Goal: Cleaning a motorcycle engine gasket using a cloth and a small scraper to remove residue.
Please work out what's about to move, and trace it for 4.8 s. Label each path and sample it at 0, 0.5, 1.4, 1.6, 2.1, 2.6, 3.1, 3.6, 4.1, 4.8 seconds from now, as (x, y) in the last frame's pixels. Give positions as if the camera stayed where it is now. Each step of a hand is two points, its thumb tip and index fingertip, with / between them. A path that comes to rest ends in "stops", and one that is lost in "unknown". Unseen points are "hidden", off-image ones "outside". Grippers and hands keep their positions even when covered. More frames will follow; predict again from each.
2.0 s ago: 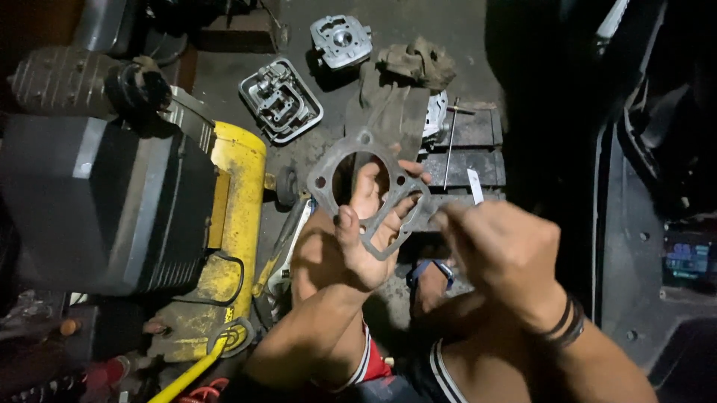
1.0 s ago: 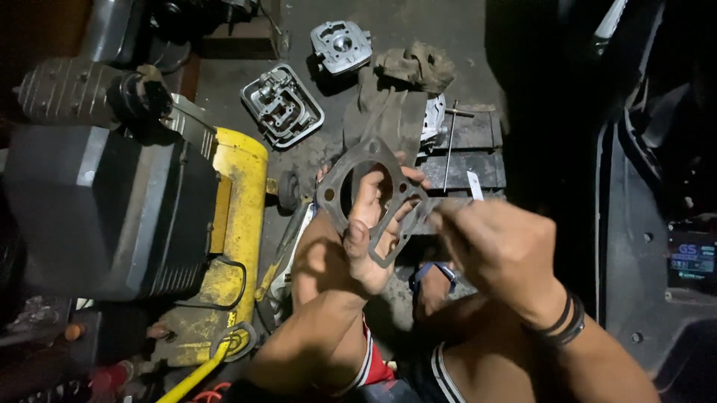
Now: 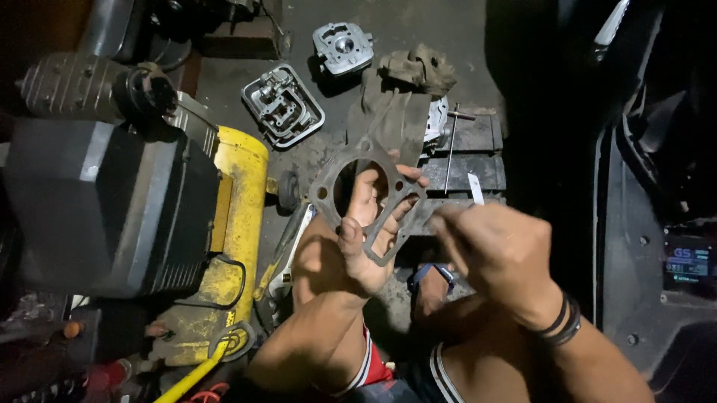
gray metal engine gasket: (369, 198) (355, 195) (344, 199) (344, 200) (345, 200) (344, 201) (347, 204) (346, 203) (345, 204) (328, 230)
small dark scraper: (432, 218) (416, 227) (406, 234) (403, 239) (404, 234) (400, 241) (401, 244) (399, 243) (399, 247) (394, 243)
left hand: (341, 221)/(397, 164) (316, 217)/(365, 160) (302, 232)/(358, 157) (303, 235)/(359, 155) (304, 232)/(363, 155) (302, 234)/(363, 155) (306, 238)/(366, 158) (300, 234)/(366, 161) (304, 235)/(364, 158) (307, 286)/(322, 175)
right hand: (439, 216)/(442, 217) (418, 228)/(423, 230) (418, 233)/(423, 230) (414, 245)/(416, 235) (419, 235)/(416, 232) (414, 240)/(416, 233) (416, 247)/(416, 241) (416, 246)/(417, 238) (413, 251)/(416, 237) (400, 269)/(409, 239)

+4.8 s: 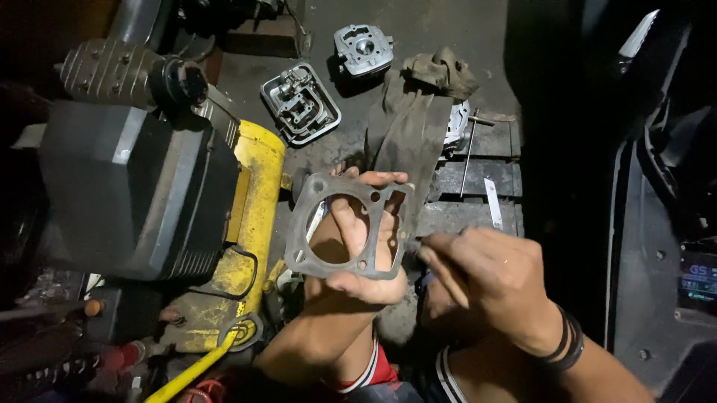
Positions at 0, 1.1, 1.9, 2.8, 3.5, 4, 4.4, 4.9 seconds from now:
gray metal engine gasket: (351, 226) (352, 226) (352, 225) (393, 201) (401, 179) (377, 185) (367, 184) (375, 191)
small dark scraper: (414, 243) (405, 276) (416, 250) (502, 216) (467, 221) (453, 241) (428, 246) (428, 241)
left hand: (329, 280)/(347, 173) (327, 284)/(348, 169) (326, 279)/(353, 175) (350, 204)/(425, 165) (409, 295)/(417, 170) (324, 233)/(408, 212) (358, 210)/(398, 205) (369, 218)/(403, 218)
right hand: (419, 269)/(429, 240) (420, 281)/(419, 272) (419, 267)/(429, 246) (491, 226)/(490, 211) (453, 229)/(448, 231) (459, 258)/(458, 216) (440, 258)/(445, 244) (443, 242)/(442, 237)

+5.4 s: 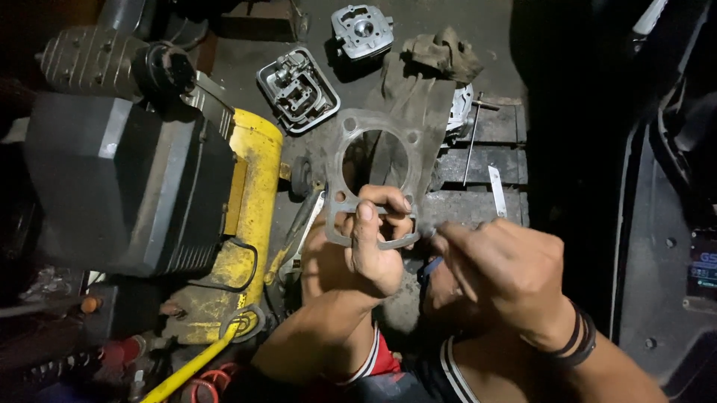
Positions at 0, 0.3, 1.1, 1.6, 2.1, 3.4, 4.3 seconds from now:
gray metal engine gasket: (374, 180) (370, 177) (370, 176) (371, 176) (372, 175) (382, 172) (389, 171)
left hand: (365, 206)/(402, 206) (359, 205)/(398, 204) (362, 201)/(400, 200) (362, 203)/(402, 198) (360, 203)/(400, 198) (364, 200)/(405, 200) (368, 196)/(411, 194)
right hand: (444, 237)/(443, 225) (440, 245)/(438, 235) (444, 241)/(442, 234) (445, 234)/(445, 229) (445, 233)/(446, 224) (441, 247)/(441, 240) (447, 233)/(450, 234)

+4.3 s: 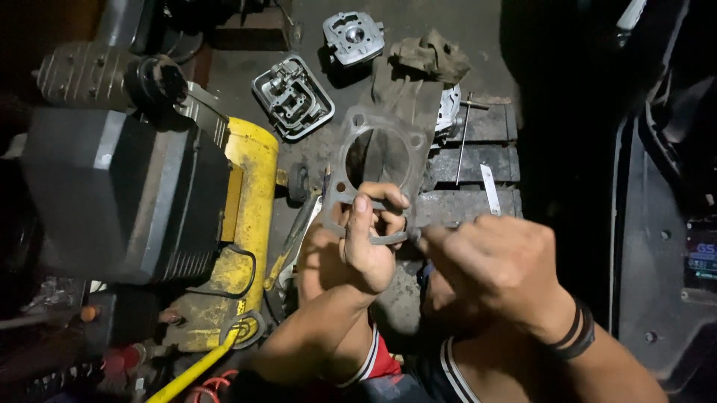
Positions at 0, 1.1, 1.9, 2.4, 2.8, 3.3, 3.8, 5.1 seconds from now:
gray metal engine gasket: (375, 177) (385, 169) (388, 175) (388, 176) (389, 177) (388, 173) (377, 146) (448, 46)
small dark scraper: (414, 235) (431, 223) (411, 235) (413, 231) (411, 236) (431, 240) (431, 162) (487, 78)
left hand: (356, 202)/(398, 199) (371, 188)/(407, 162) (374, 192)/(410, 165) (370, 193)/(412, 166) (371, 194)/(413, 167) (369, 193)/(410, 163) (363, 165)/(381, 126) (414, 122)/(389, 59)
right hand: (432, 234)/(436, 235) (446, 232)/(449, 219) (428, 245)/(426, 235) (431, 245)/(426, 227) (427, 247)/(429, 237) (449, 243)/(450, 230) (423, 175)/(424, 158) (480, 81)/(478, 80)

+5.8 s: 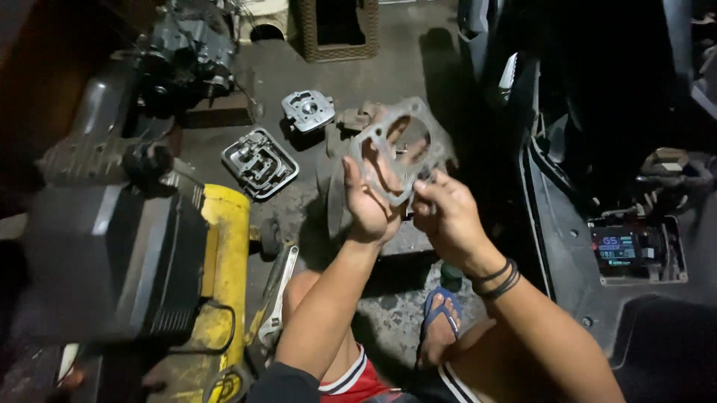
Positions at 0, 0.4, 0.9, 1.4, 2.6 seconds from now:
gray metal engine gasket: (399, 150) (408, 171) stops
small dark scraper: (426, 177) (429, 206) (431, 210) (419, 202) (424, 202)
left hand: (340, 160)/(371, 116) (341, 163)/(395, 124) (351, 169)/(394, 126) (359, 169)/(405, 118) (363, 167)/(404, 121)
right hand: (419, 182)/(426, 188) (413, 216)/(420, 220) (444, 218)/(448, 205) (431, 212)/(432, 205) (430, 212)/(431, 207)

